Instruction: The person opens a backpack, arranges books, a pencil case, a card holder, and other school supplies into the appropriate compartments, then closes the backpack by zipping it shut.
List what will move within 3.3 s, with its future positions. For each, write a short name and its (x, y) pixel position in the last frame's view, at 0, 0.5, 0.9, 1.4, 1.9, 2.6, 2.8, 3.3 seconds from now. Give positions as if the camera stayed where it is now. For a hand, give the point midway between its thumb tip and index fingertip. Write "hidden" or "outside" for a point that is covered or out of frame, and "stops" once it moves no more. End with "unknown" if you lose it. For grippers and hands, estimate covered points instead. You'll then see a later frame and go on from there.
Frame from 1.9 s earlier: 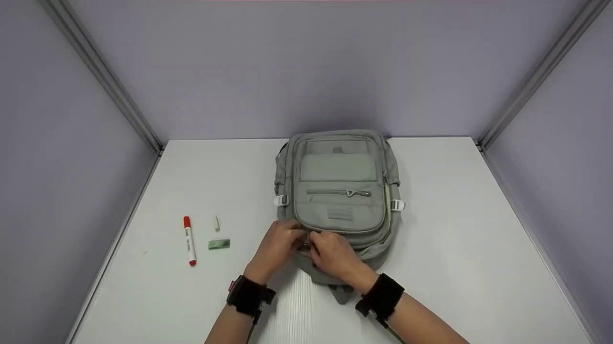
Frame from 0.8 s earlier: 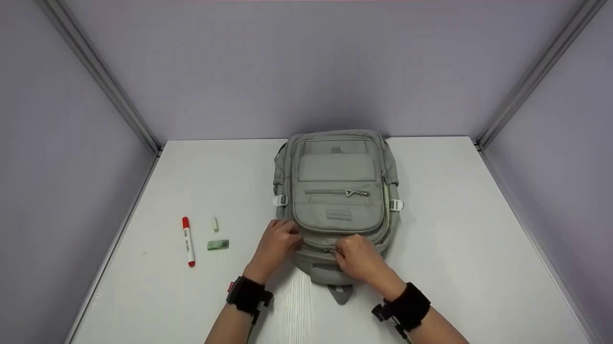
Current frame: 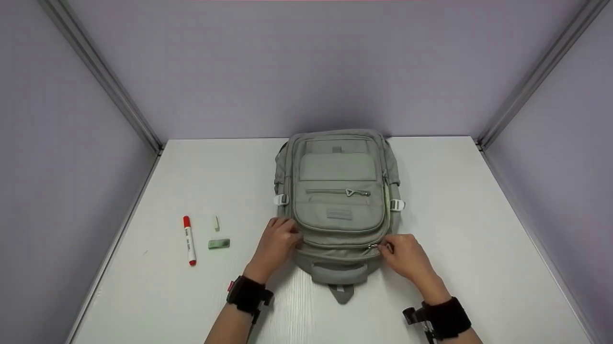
left hand: (297, 238) (316, 244) (348, 245) (360, 243) (359, 246) (355, 251) stops
right hand: (380, 250) (377, 248) (375, 249) (377, 244) (391, 235) (391, 214) (391, 207) (393, 192)

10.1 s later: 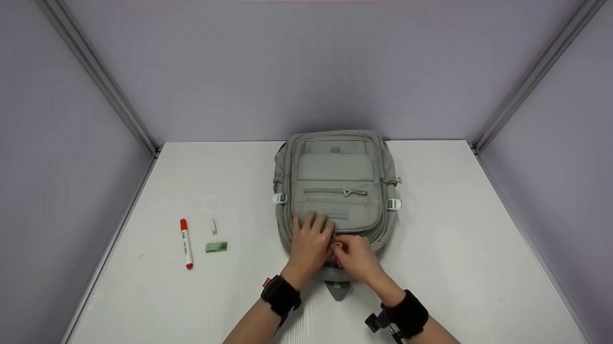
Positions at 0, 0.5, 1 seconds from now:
right hand: (329, 246) (339, 231) (340, 229)

